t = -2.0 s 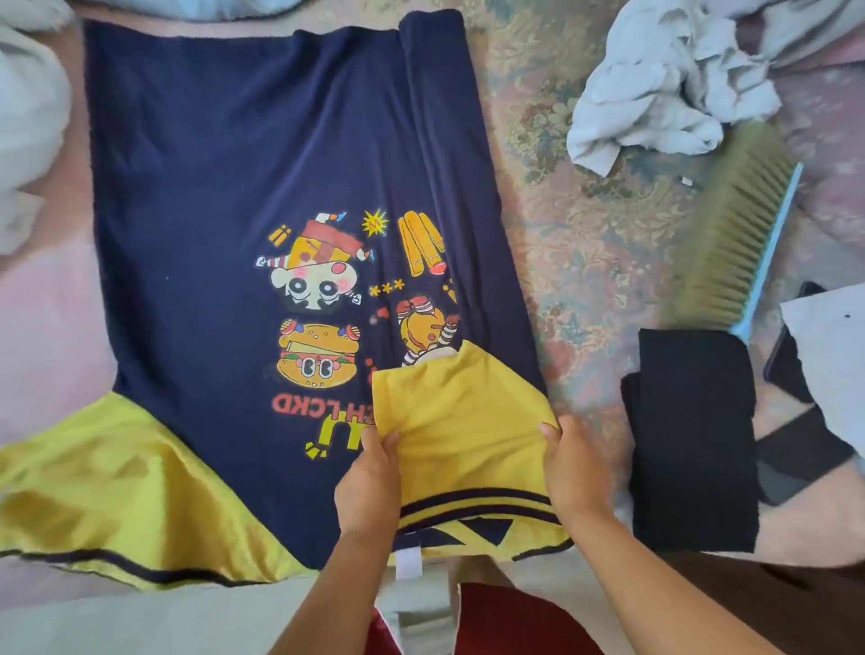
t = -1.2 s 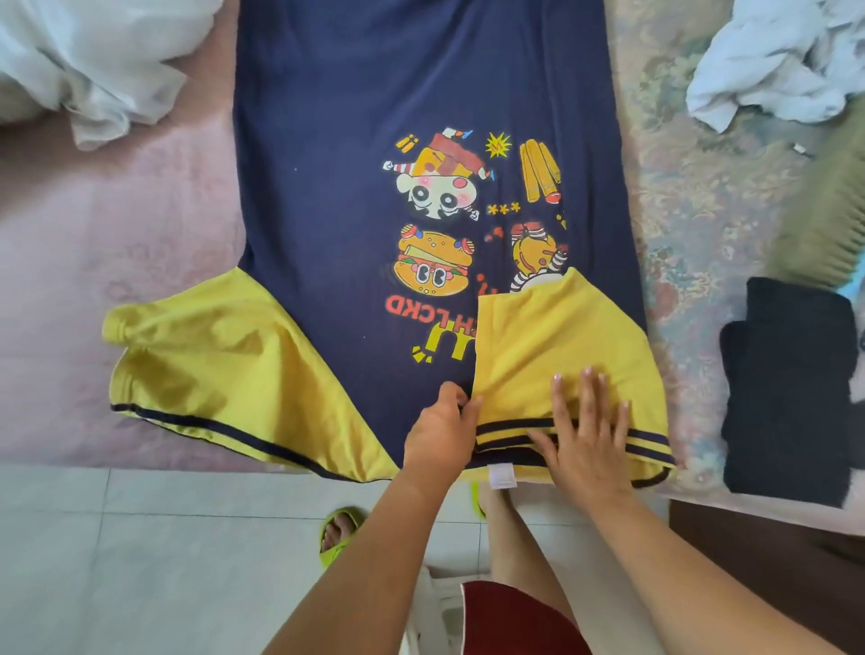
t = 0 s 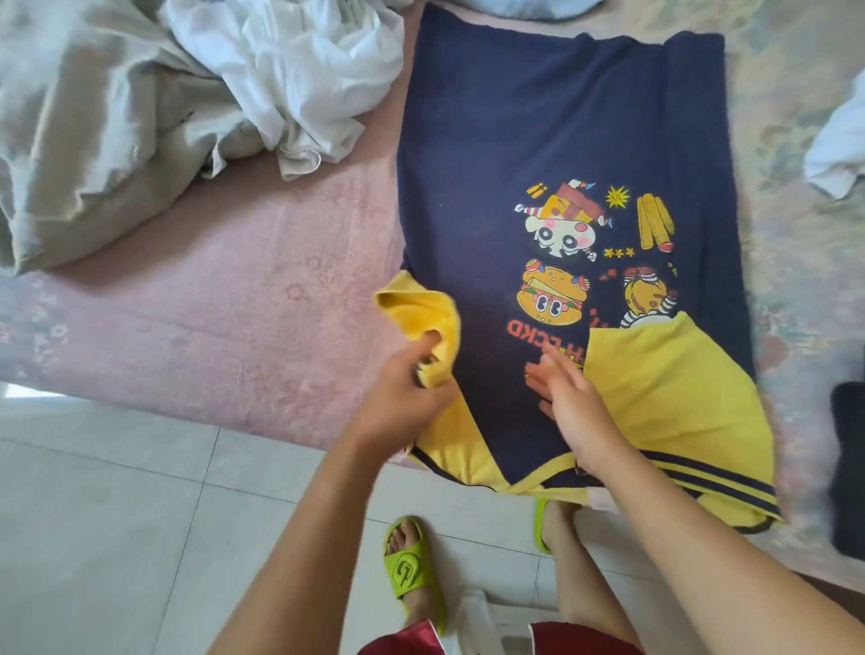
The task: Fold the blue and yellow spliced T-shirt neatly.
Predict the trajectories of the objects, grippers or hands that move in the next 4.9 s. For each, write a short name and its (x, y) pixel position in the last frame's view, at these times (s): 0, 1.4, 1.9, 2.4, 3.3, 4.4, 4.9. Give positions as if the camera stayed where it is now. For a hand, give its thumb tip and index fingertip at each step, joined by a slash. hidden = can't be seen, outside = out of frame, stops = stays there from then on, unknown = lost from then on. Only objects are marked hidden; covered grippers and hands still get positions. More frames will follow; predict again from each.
navy and yellow cartoon-print T-shirt: (574, 270) (602, 265) (597, 207) (590, 160) (593, 175) (584, 216) (592, 202)
left hand: (452, 382)/(449, 328) (511, 413)/(496, 370) (517, 246)/(496, 213) (514, 240)/(495, 214) (510, 172)/(493, 152) (507, 29)/(489, 23) (525, 17)/(509, 12)
right hand: (541, 354)/(531, 344) (543, 374)/(549, 335) (546, 142)/(544, 127) (497, 45)/(502, 59) (495, 78)/(498, 36) (696, 54)/(708, 42) (687, 54)/(691, 47)

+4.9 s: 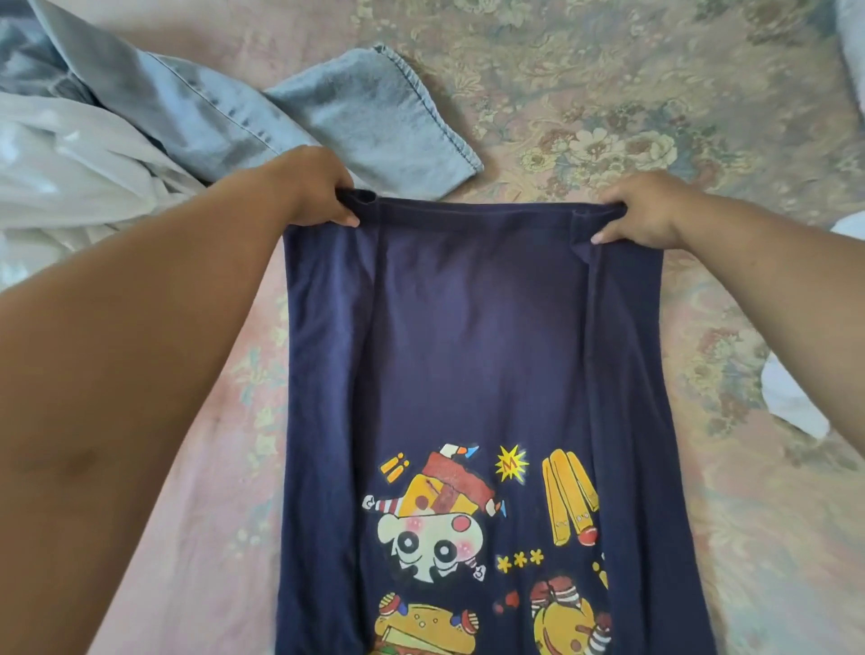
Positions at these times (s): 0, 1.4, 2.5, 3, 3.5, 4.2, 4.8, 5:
navy and yellow cartoon-print T-shirt: (484, 459) outside outside hidden hidden hidden outside outside
left hand: (358, 222)/(336, 217) outside outside unknown
right hand: (587, 242)/(593, 226) outside outside unknown

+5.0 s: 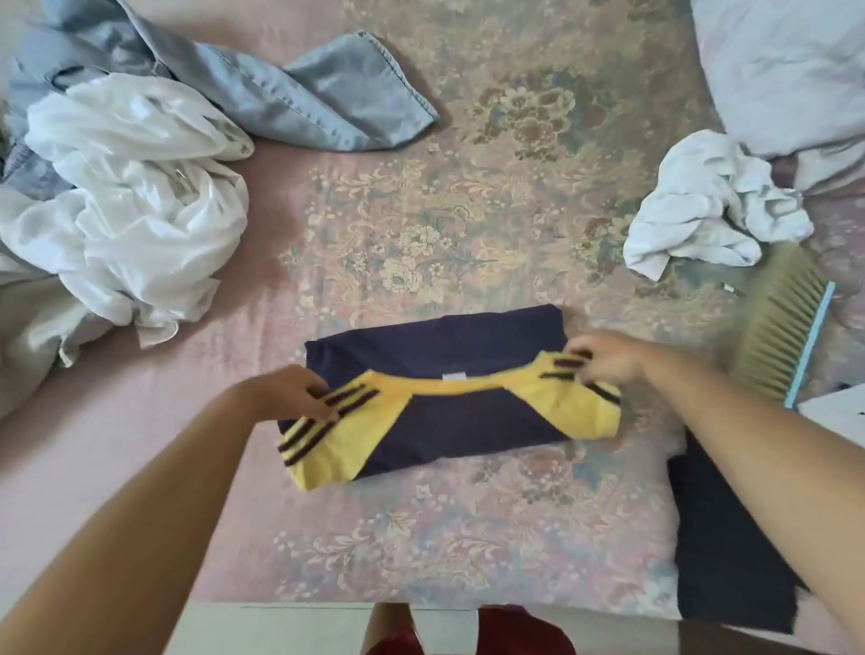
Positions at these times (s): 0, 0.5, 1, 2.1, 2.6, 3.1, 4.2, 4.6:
navy and yellow cartoon-print T-shirt: (446, 396) (443, 376) (446, 366) (443, 371) (442, 374) (500, 345) (513, 352) (517, 361)
left hand: (339, 421)/(322, 419) (313, 384)/(315, 389) (281, 375)/(286, 383) (398, 370)/(381, 332) (349, 371)/(320, 370) (552, 332)/(514, 292) (499, 383)/(499, 367) (506, 280)/(486, 291)
right hand: (580, 386)/(566, 372) (571, 327)/(569, 338) (597, 310)/(593, 327) (469, 358)/(485, 319) (446, 433)/(451, 394) (581, 324)/(557, 334) (576, 358)/(582, 373) (579, 330)/(581, 333)

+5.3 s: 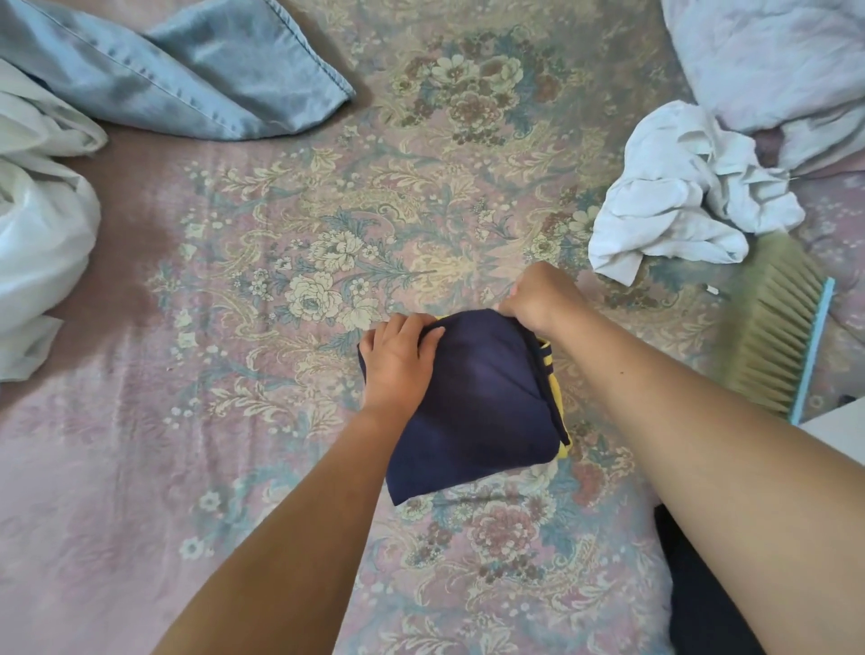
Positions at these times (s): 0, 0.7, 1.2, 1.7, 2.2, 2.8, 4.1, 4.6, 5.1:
navy and yellow cartoon-print T-shirt: (473, 401) (471, 403) (466, 400) (471, 395) (477, 404) (482, 409) (461, 382) (623, 405) (621, 409)
left hand: (433, 326)/(427, 322) (434, 326)/(432, 323) (417, 320)/(413, 329) (420, 319)/(413, 332) (525, 306)/(518, 306) (518, 285)/(500, 281) (411, 474)/(458, 409) (607, 479)/(622, 424) (600, 381)/(593, 339)
right hand: (500, 308)/(517, 310) (498, 313)/(523, 314) (517, 291)/(519, 309) (519, 283)/(528, 306) (537, 427)/(548, 430) (566, 440)/(564, 462) (521, 420)/(492, 383) (667, 520)/(669, 407) (622, 402)/(631, 362)

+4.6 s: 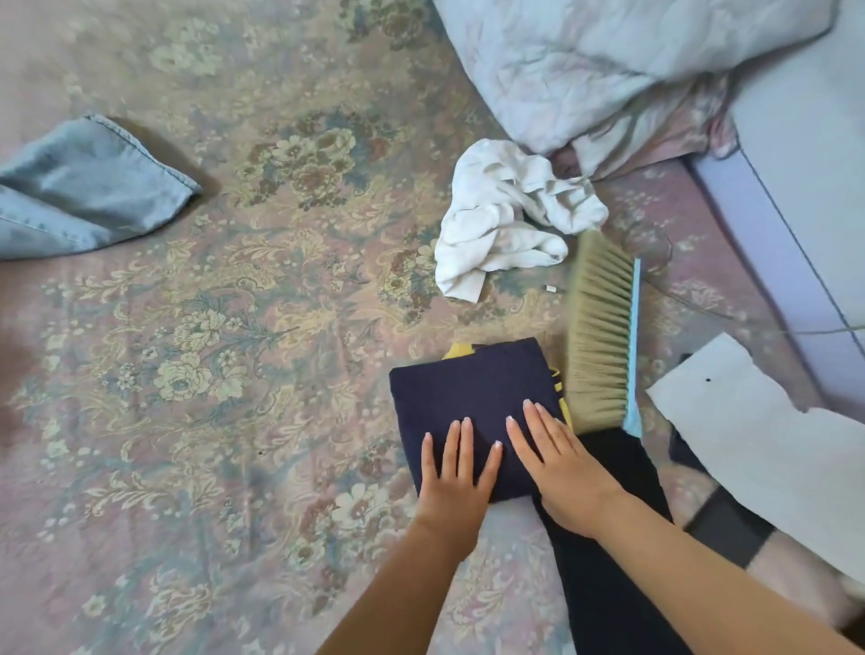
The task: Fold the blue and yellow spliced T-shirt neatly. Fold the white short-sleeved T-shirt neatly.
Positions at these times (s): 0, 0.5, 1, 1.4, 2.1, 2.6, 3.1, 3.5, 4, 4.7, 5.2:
white short-sleeved V-neck T-shirt: (510, 213) (510, 213) (510, 209) (512, 206) (232, 136) hidden hidden hidden hidden hidden hidden
left hand: (482, 484)/(488, 429) (467, 393)/(457, 356) stops
right hand: (546, 509)/(521, 404) (486, 408)/(493, 370) (490, 257)/(471, 213) (515, 233)/(495, 220) outside unknown

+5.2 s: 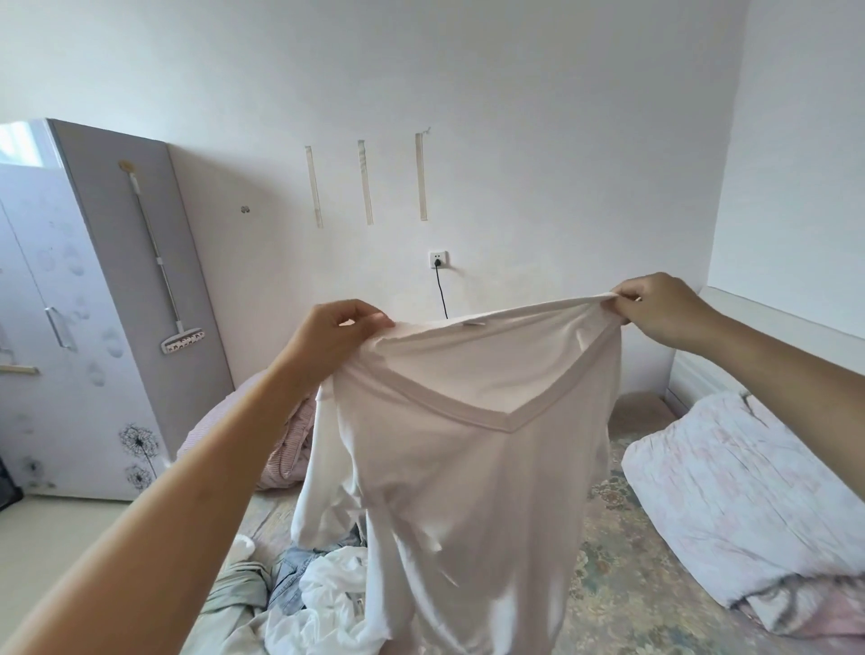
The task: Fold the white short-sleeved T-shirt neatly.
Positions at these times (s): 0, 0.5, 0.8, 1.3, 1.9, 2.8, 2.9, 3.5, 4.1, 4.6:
white short-sleeved V-neck T-shirt: (466, 479) (347, 505) (374, 508) (467, 447) (480, 442) (518, 423) (518, 420) (528, 435) (563, 443) (544, 444)
left hand: (386, 326)/(391, 327) (425, 345)/(421, 339) (407, 364)/(407, 339) (420, 275)/(429, 258) (337, 247)/(336, 259) (363, 216)/(372, 233) (364, 215)/(375, 234) (389, 212)/(402, 235) (555, 327)/(505, 330) (553, 322)/(534, 333)
right hand: (606, 300)/(606, 319) (568, 350)/(568, 358) (482, 395)/(482, 397) (520, 471)/(505, 442) (605, 291)/(612, 318) (615, 268)/(605, 279) (619, 285)/(617, 290) (621, 280)/(612, 287) (519, 277)/(522, 285) (577, 249)/(526, 293)

